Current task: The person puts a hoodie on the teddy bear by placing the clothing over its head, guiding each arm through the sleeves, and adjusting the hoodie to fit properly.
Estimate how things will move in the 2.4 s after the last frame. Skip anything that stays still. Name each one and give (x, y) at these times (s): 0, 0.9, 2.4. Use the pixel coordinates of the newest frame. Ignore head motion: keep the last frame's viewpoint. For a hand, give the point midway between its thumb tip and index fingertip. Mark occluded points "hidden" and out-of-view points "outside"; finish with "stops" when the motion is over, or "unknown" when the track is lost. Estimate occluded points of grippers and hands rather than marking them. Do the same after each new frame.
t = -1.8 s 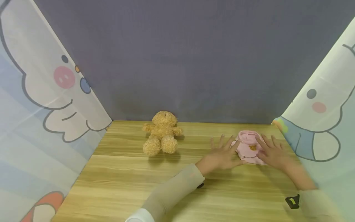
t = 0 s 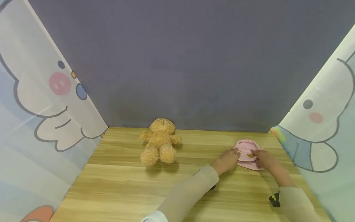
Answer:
small pink hoodie: (248, 155) (240, 151) (188, 116)
left hand: (241, 160) (229, 150) (179, 111)

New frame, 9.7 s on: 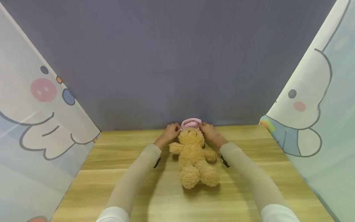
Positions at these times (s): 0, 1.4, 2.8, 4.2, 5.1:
small pink hoodie: (191, 123) (193, 130) (188, 128) (187, 128) (182, 130)
left hand: (180, 132) (184, 142) (180, 135) (182, 135) (187, 143)
right hand: (201, 130) (202, 144) (203, 134) (192, 136) (187, 135)

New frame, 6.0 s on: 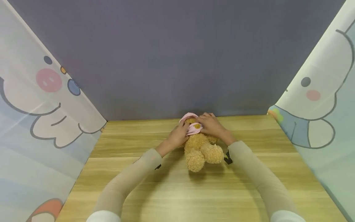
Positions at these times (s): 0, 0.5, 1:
right hand: (197, 129) (201, 130) (205, 129)

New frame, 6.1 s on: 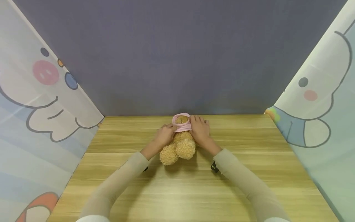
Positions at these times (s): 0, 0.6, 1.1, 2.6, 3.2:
tan teddy bear: (181, 140) (182, 141) (184, 142) (185, 145) (188, 143)
left hand: (177, 132) (178, 132) (172, 131) (174, 138) (183, 142)
right hand: (191, 126) (188, 133) (186, 140) (191, 144) (189, 140)

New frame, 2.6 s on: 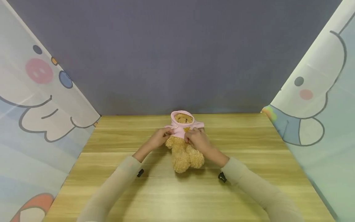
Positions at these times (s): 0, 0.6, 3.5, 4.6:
tan teddy bear: (183, 144) (186, 142) (195, 149) (192, 146)
small pink hoodie: (183, 128) (184, 126) (184, 126) (186, 121)
left hand: (171, 137) (181, 141) (187, 132) (177, 125)
right hand: (188, 143) (187, 139) (195, 142) (190, 126)

